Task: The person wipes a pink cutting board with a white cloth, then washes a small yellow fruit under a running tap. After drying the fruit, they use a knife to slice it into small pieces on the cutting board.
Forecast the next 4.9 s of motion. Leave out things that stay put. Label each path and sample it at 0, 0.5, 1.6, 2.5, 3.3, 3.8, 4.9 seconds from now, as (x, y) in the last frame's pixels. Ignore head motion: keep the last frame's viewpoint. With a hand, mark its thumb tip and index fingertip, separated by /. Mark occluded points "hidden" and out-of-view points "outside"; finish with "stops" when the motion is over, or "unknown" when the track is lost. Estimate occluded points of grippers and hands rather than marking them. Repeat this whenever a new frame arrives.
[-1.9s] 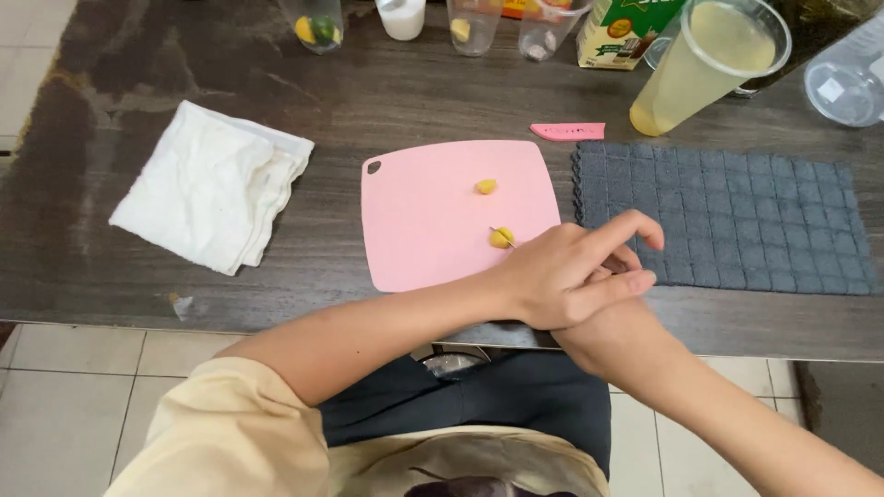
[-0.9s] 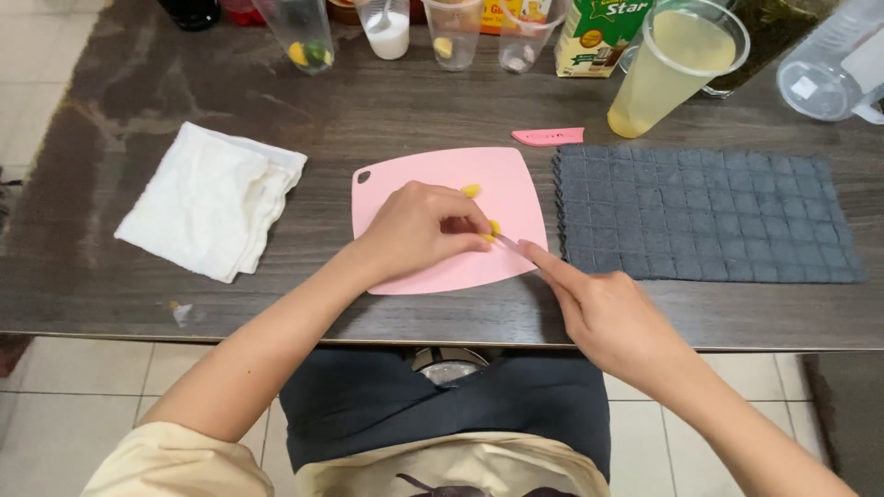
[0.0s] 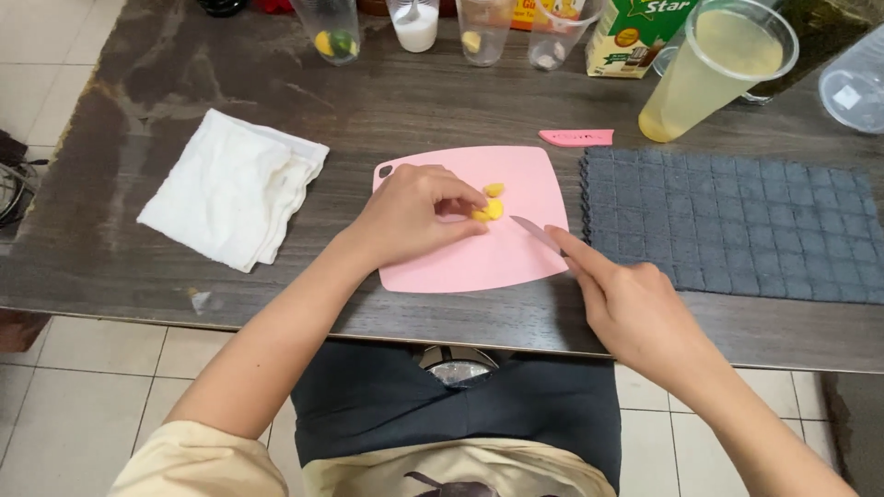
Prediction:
small knife with pink handle: (550, 243) (527, 239) (506, 237) (506, 246) (498, 234) (495, 233) (480, 235)
left hand: (482, 231)/(485, 207) (477, 240)/(483, 219) (470, 232)/(472, 216) (471, 233)/(468, 219) (475, 226)/(475, 204) (478, 227)/(475, 209) (474, 232)/(469, 223)
right hand: (582, 272)/(553, 239) (558, 267)/(531, 237) (532, 253)/(501, 226) (526, 257)/(499, 234) (526, 253)/(497, 226) (524, 252)/(496, 225) (522, 275)/(490, 238)

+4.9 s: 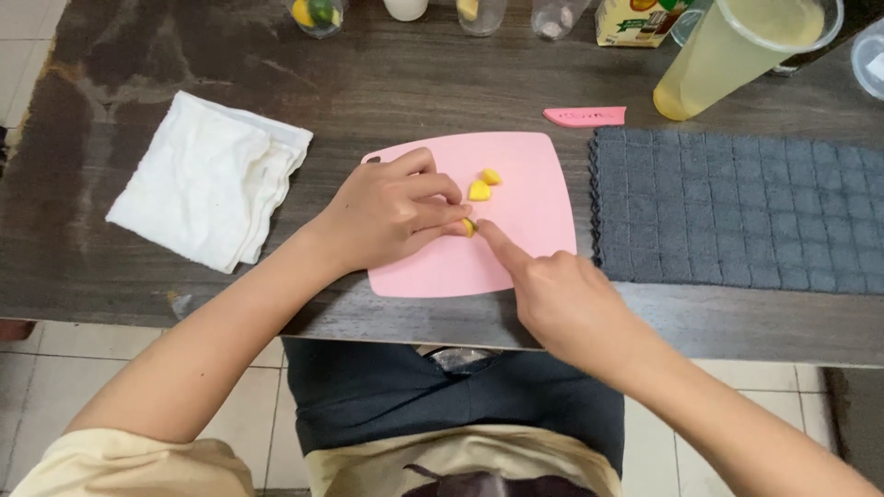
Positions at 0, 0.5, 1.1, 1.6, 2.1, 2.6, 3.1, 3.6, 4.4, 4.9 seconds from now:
small knife with pink handle: (478, 228) (502, 245) (500, 243) (518, 253) (539, 255) (522, 118) (537, 119) (522, 98) (521, 130) (521, 132)
pink cutting board: (470, 214) (470, 214) (470, 214) (470, 214) (470, 214) (465, 213) (465, 215) (441, 186) stops
yellow fruit piece: (468, 226) (468, 231) (468, 229) (471, 228) (461, 227) (453, 165) (452, 153) (431, 119) (408, 149) (398, 121)
left hand: (471, 227)/(465, 217) (469, 229)/(461, 219) (466, 229)/(461, 225) (470, 225)/(465, 221) (460, 222)/(460, 224) (440, 168)/(444, 153) (440, 157)/(445, 136) (420, 121)/(425, 101) (417, 139)/(415, 124) (436, 112)/(440, 99)
right hand: (523, 271)/(489, 231) (517, 268)/(514, 245) (519, 255)/(511, 260) (555, 285)/(554, 287) (570, 284)/(577, 287) (539, 127)/(540, 136) (527, 155)/(571, 146) (515, 120)/(549, 118) (530, 145)/(535, 143) (529, 147)/(535, 144)

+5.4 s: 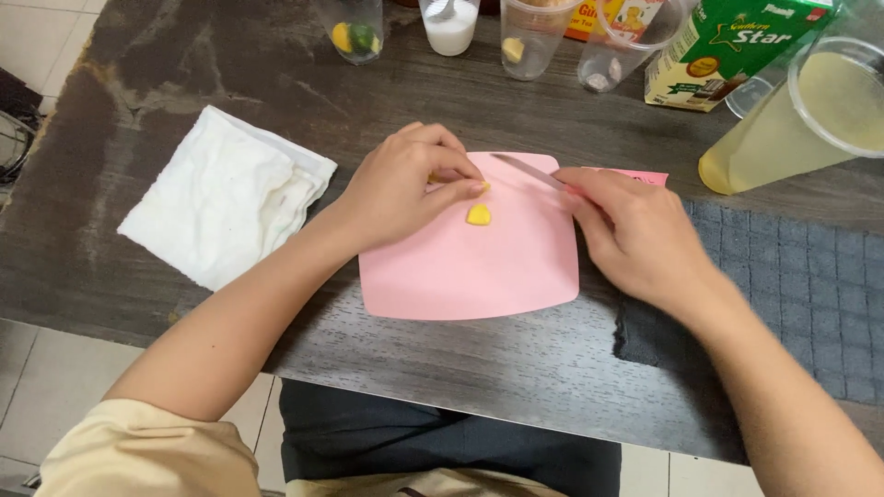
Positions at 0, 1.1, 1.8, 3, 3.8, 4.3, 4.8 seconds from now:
small knife with pink handle: (550, 179) (507, 200) (506, 202) (499, 203) (503, 206) (498, 204) (546, 206)
left hand: (478, 189)/(475, 184) (476, 197)/(486, 193) (481, 202)/(484, 195) (481, 199)/(484, 194) (482, 202)/(484, 197) (483, 200)/(485, 205) (480, 174)/(494, 160)
right hand: (575, 200)/(553, 179) (566, 230)/(514, 197) (567, 239)/(517, 200) (561, 246)/(511, 199) (569, 262)/(506, 200) (569, 271)/(508, 204) (561, 225)/(582, 239)

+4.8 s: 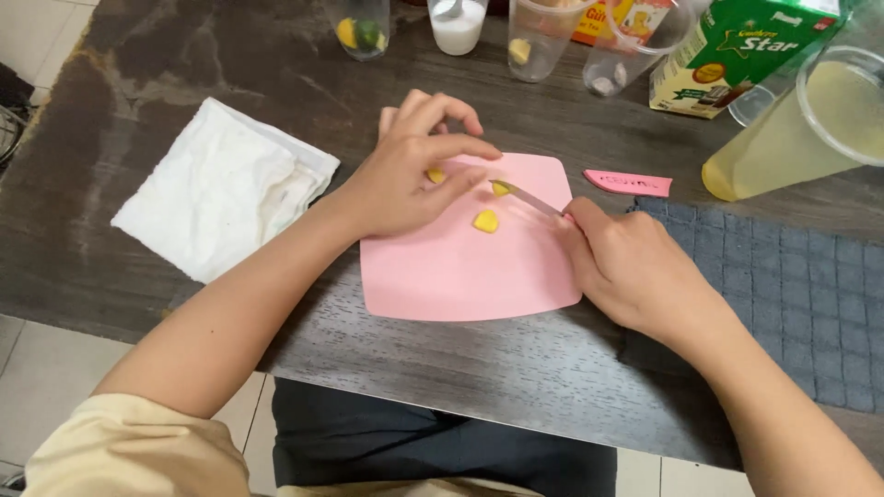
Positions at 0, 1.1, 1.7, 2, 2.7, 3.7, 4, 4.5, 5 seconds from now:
small knife with pink handle: (550, 210) (530, 233) (538, 248) (536, 251) hidden (551, 224) (553, 221) (558, 220) (565, 209)
yellow fruit piece: (500, 188) (497, 204) hidden hidden hidden (501, 208) (507, 201) (518, 192) (519, 188)
left hand: (485, 175)/(499, 162) (486, 189)/(479, 196) (617, 165)/(627, 146) (613, 183)/(614, 170) (606, 185)/(592, 184) (484, 209)/(474, 193) (501, 210)/(490, 202) (493, 204)/(478, 205) (502, 197)/(508, 185)
right hand: (564, 229)/(585, 243) (558, 261)/(569, 264) (551, 256)/(565, 256) (566, 268)/(568, 259) (557, 269)/(567, 263) (571, 238)/(587, 269) (571, 236)/(588, 263) (578, 235)/(588, 261) (589, 222)/(600, 256)

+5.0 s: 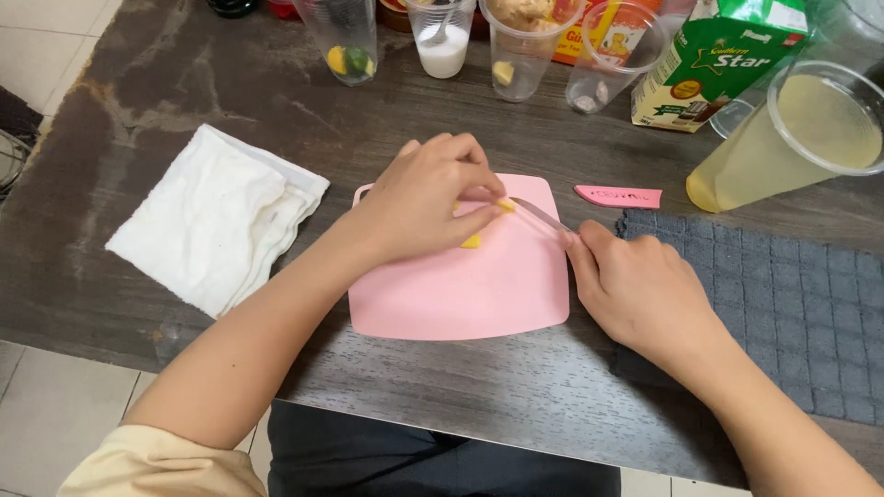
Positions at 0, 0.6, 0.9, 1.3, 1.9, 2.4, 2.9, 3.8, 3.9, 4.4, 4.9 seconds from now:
small knife with pink handle: (552, 224) (501, 270) (528, 259) (547, 234) (517, 244) (511, 239) (494, 237) (499, 237) (493, 239) (490, 236) (487, 234)
pink cutting board: (459, 257) (459, 257) (461, 251) (481, 231) (489, 232) stops
yellow fruit piece: (506, 204) (430, 218) (419, 252) (446, 236) (441, 235) (462, 223) stops
left hand: (489, 214)/(495, 201) (418, 207)/(424, 215) (407, 227)/(419, 231) (434, 237)/(436, 244) (430, 247)/(462, 228) (472, 245)/(455, 220) (457, 225)/(458, 231) (456, 224)/(457, 227) (456, 226)/(461, 227) (450, 226)/(453, 235) (446, 224)/(455, 237)
right hand: (576, 236)/(589, 270) (534, 280)/(511, 263) (532, 276)/(523, 245) (563, 250)/(543, 207) (544, 270)/(518, 230) (547, 281)/(511, 229) (534, 287)/(499, 233) (560, 303)/(511, 234) (556, 306)/(505, 240) (556, 302)/(503, 240) (553, 295)/(493, 230)

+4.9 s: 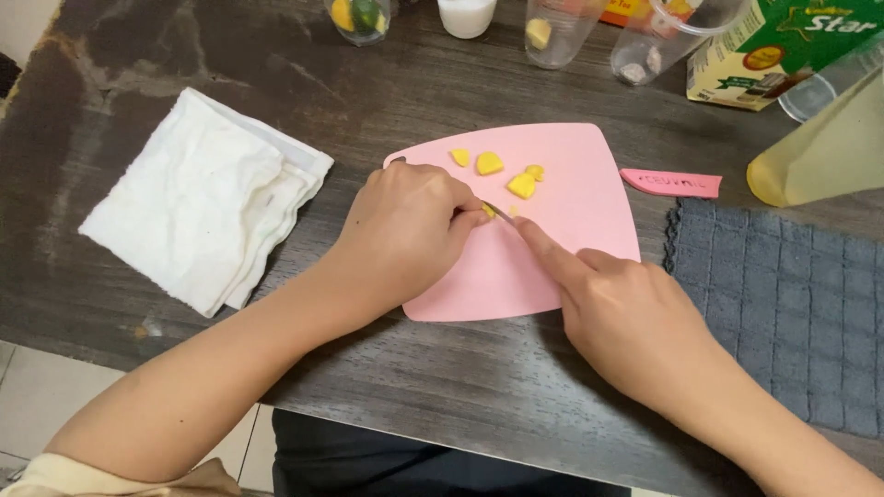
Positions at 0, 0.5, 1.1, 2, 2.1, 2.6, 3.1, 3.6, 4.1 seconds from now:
small knife with pink handle: (512, 222) (551, 224) (520, 232) (508, 226) (512, 229) (573, 251) (521, 232) (531, 253) (529, 251)
left hand: (467, 210)/(476, 225) (476, 213)/(474, 226) (486, 225)/(483, 233) (480, 223)/(485, 233) (478, 218)/(479, 230) (486, 222)/(484, 229) stops
right hand: (586, 294)/(520, 218) (602, 287)/(560, 221) (575, 299)/(531, 233) (582, 298)/(518, 228) (586, 306)/(526, 230) (607, 273)/(560, 231) (586, 301)/(533, 235) (585, 305)/(526, 247) (582, 305)/(520, 237)

